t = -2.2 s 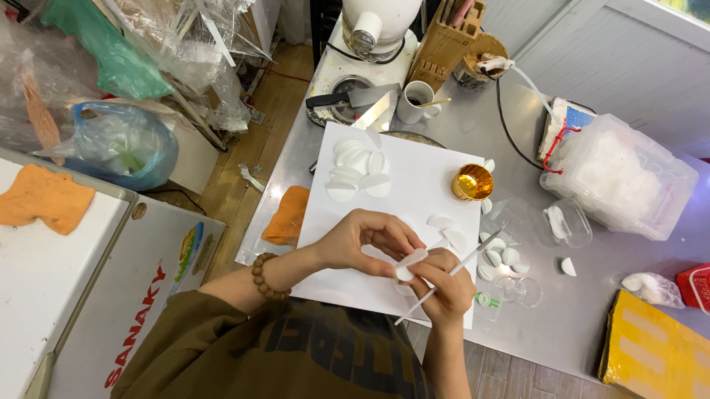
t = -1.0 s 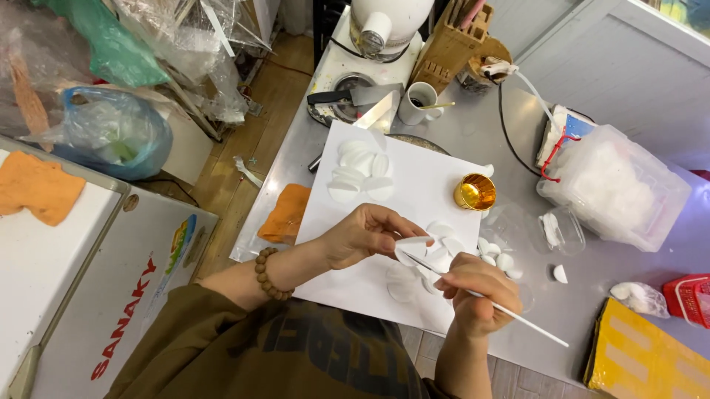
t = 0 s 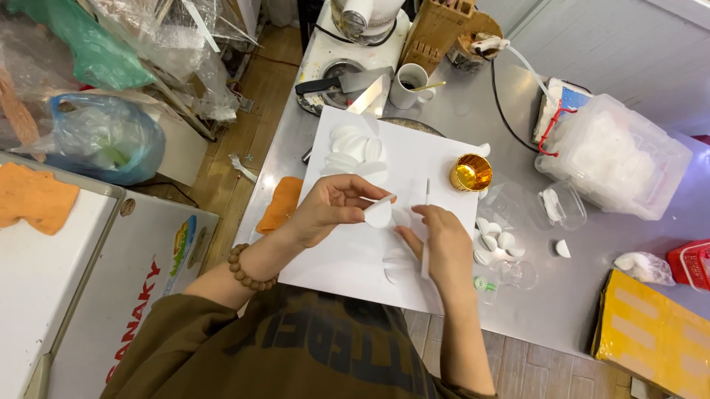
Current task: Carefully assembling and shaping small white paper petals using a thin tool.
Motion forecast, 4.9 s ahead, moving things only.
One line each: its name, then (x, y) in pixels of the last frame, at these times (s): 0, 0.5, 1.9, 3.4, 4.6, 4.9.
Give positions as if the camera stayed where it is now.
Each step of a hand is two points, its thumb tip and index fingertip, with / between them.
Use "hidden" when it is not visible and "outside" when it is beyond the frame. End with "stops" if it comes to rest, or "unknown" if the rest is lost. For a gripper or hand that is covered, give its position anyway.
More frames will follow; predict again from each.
thin white brush: (426, 229) (462, 280) (419, 266) (436, 272) (431, 275) (428, 272)
white paper petal cluster: (378, 213) (383, 221) (367, 192) (387, 256) (382, 267) (378, 263)
left hand: (363, 217)/(377, 195) (368, 226)/(378, 206) (355, 203)/(358, 183) (376, 274)/(376, 247) (362, 287)/(378, 244) (360, 285)/(377, 249)
right hand: (400, 227)/(416, 210) (427, 236)/(443, 234) (380, 295)/(393, 257) (396, 260)/(407, 256) (388, 284)/(399, 251) (384, 280)/(395, 247)

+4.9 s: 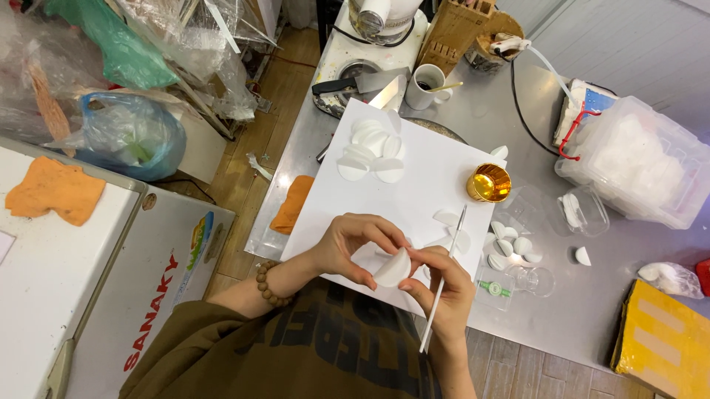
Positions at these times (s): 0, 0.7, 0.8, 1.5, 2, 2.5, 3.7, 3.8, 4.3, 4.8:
thin white brush: (443, 279) (532, 281) (563, 218) (502, 311) (510, 302) (491, 314) (454, 286) (453, 281) (451, 258) (455, 255)
white paper petal cluster: (393, 268) (379, 248) (374, 247) (391, 245) (404, 255) (402, 249) (408, 267) (420, 257) (420, 226) (425, 228)
left hand: (373, 290)/(391, 253) (355, 255)/(381, 225) (354, 255)/(377, 224) (364, 242)/(397, 225) (383, 254)/(409, 230) (382, 255)/(395, 225) (408, 287)/(409, 279) (419, 267)/(415, 263) (407, 223)/(406, 217) (417, 236)/(416, 227)
right hand: (397, 286)/(409, 253) (523, 247)/(502, 212) (547, 185)/(524, 189) (485, 317)/(460, 276) (463, 294)/(452, 270) (459, 291)/(459, 266) (413, 274)/(432, 268) (414, 262)/(436, 261) (415, 244)/(432, 240) (428, 230)/(427, 229)

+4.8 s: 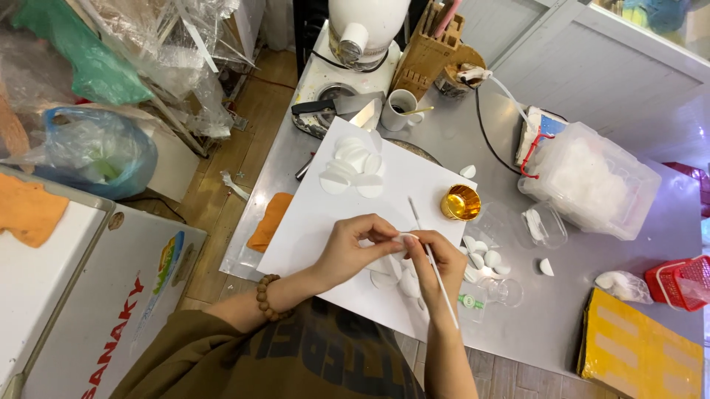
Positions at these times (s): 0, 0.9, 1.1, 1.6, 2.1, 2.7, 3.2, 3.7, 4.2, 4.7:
thin white brush: (434, 264) (469, 289) (467, 292) (470, 312) (474, 304) (457, 285) (451, 285) (439, 281) (434, 275) (433, 275)
white paper petal cluster: (405, 238) (396, 243) (396, 249) (394, 249) (393, 249) (422, 268) (417, 269) (402, 258) (393, 240) (395, 241)
left hand: (398, 246)/(396, 238) (386, 234)/(388, 234) (388, 238)/(389, 240) (387, 238)/(388, 240) (387, 240)/(394, 238) (338, 173)/(336, 162) (336, 183)/(331, 173) (356, 212)/(349, 212) (377, 239)/(376, 242) (379, 244)/(377, 245)
right hand: (408, 240)/(406, 239) (451, 273)/(443, 255) (450, 274)/(440, 256) (441, 288)/(425, 283) (476, 300)/(449, 276) (431, 269)/(443, 264) (425, 273)/(437, 269) (411, 260)/(421, 259) (401, 249)/(411, 248) (401, 249)/(411, 247)

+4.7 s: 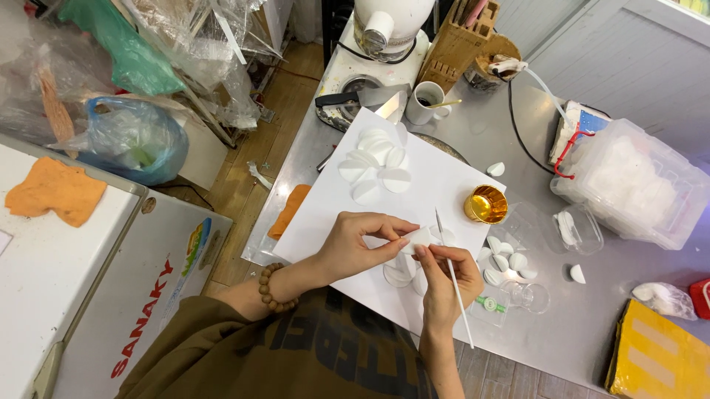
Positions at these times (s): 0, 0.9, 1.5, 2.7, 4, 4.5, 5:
thin white brush: (454, 278) (440, 277) (454, 282) (455, 281) (586, 302) (574, 282) (408, 246)
white paper petal cluster: (417, 241) (419, 243) (415, 256) (425, 264) (546, 265) stops
left hand: (400, 242)/(398, 244) (412, 253)/(423, 237) (409, 268)/(421, 242) (410, 296)/(433, 253) (361, 225)/(355, 210) (365, 220)/(352, 203) (351, 221)/(355, 213)
right hand: (422, 249)/(432, 249) (408, 254)/(425, 251) (424, 256)/(428, 255) (434, 282)/(442, 268) (577, 275)/(578, 283) (564, 264)/(560, 266) (381, 234)/(388, 212)

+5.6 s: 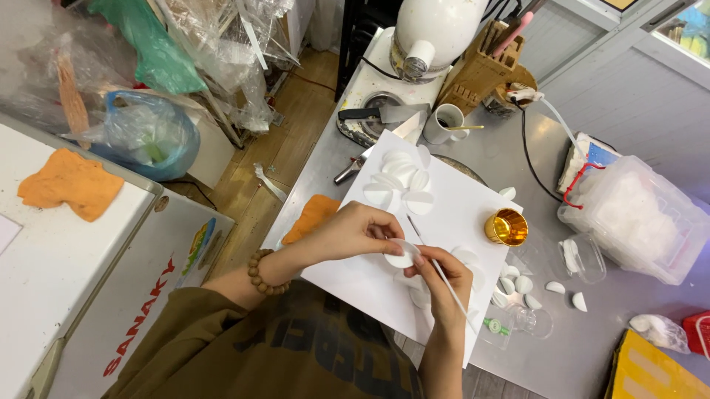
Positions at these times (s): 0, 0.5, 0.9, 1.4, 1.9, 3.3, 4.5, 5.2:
thin white brush: (440, 274) (472, 285) (498, 311) (507, 336) (533, 219) (576, 378) (516, 323) (510, 323)
folded white paper petal: (402, 254) (440, 276) (461, 303) (464, 324) (432, 291) (473, 308) (458, 291) (467, 301)
left hand: (399, 253)/(400, 242) (435, 291)/(434, 282) (455, 326)/(463, 309) (456, 347)/(459, 317) (422, 299)/(429, 279) (462, 310)/(469, 293) (448, 307)/(454, 282) (458, 323)/(464, 301)
right hand: (419, 261)/(416, 250) (449, 270)/(459, 255) (466, 298)/(474, 285) (488, 308)/(485, 289) (519, 217)/(520, 220) (531, 338)/(527, 326) (468, 314)/(502, 307) (463, 317)/(496, 304)

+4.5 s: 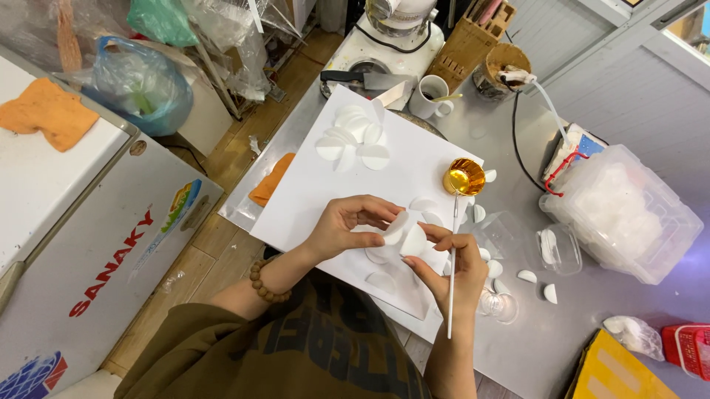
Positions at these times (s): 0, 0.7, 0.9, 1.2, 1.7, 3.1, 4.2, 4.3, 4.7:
thin white brush: (453, 266) (447, 266) (450, 265) (442, 266) (444, 266) (464, 286) (461, 255) (458, 254) (449, 248)
folded white paper petal: (396, 228) (405, 239) (407, 246) (405, 256) (407, 234) (404, 230) (427, 246) (421, 239) (400, 221)
left hand: (384, 243)/(394, 218) (391, 260)/(399, 236) (396, 259)/(405, 241) (403, 258)/(410, 249) (404, 241)/(403, 227) (396, 222)/(399, 225) (343, 155)/(332, 153) (349, 161)/(338, 162) (382, 217)/(380, 217)
right hand: (404, 254)/(441, 249) (399, 256)/(435, 246) (401, 258)/(434, 247) (396, 266)/(423, 245) (418, 243)/(423, 229) (448, 277)/(444, 257) (440, 249)/(450, 245) (432, 244)/(443, 242) (411, 226)/(435, 236)

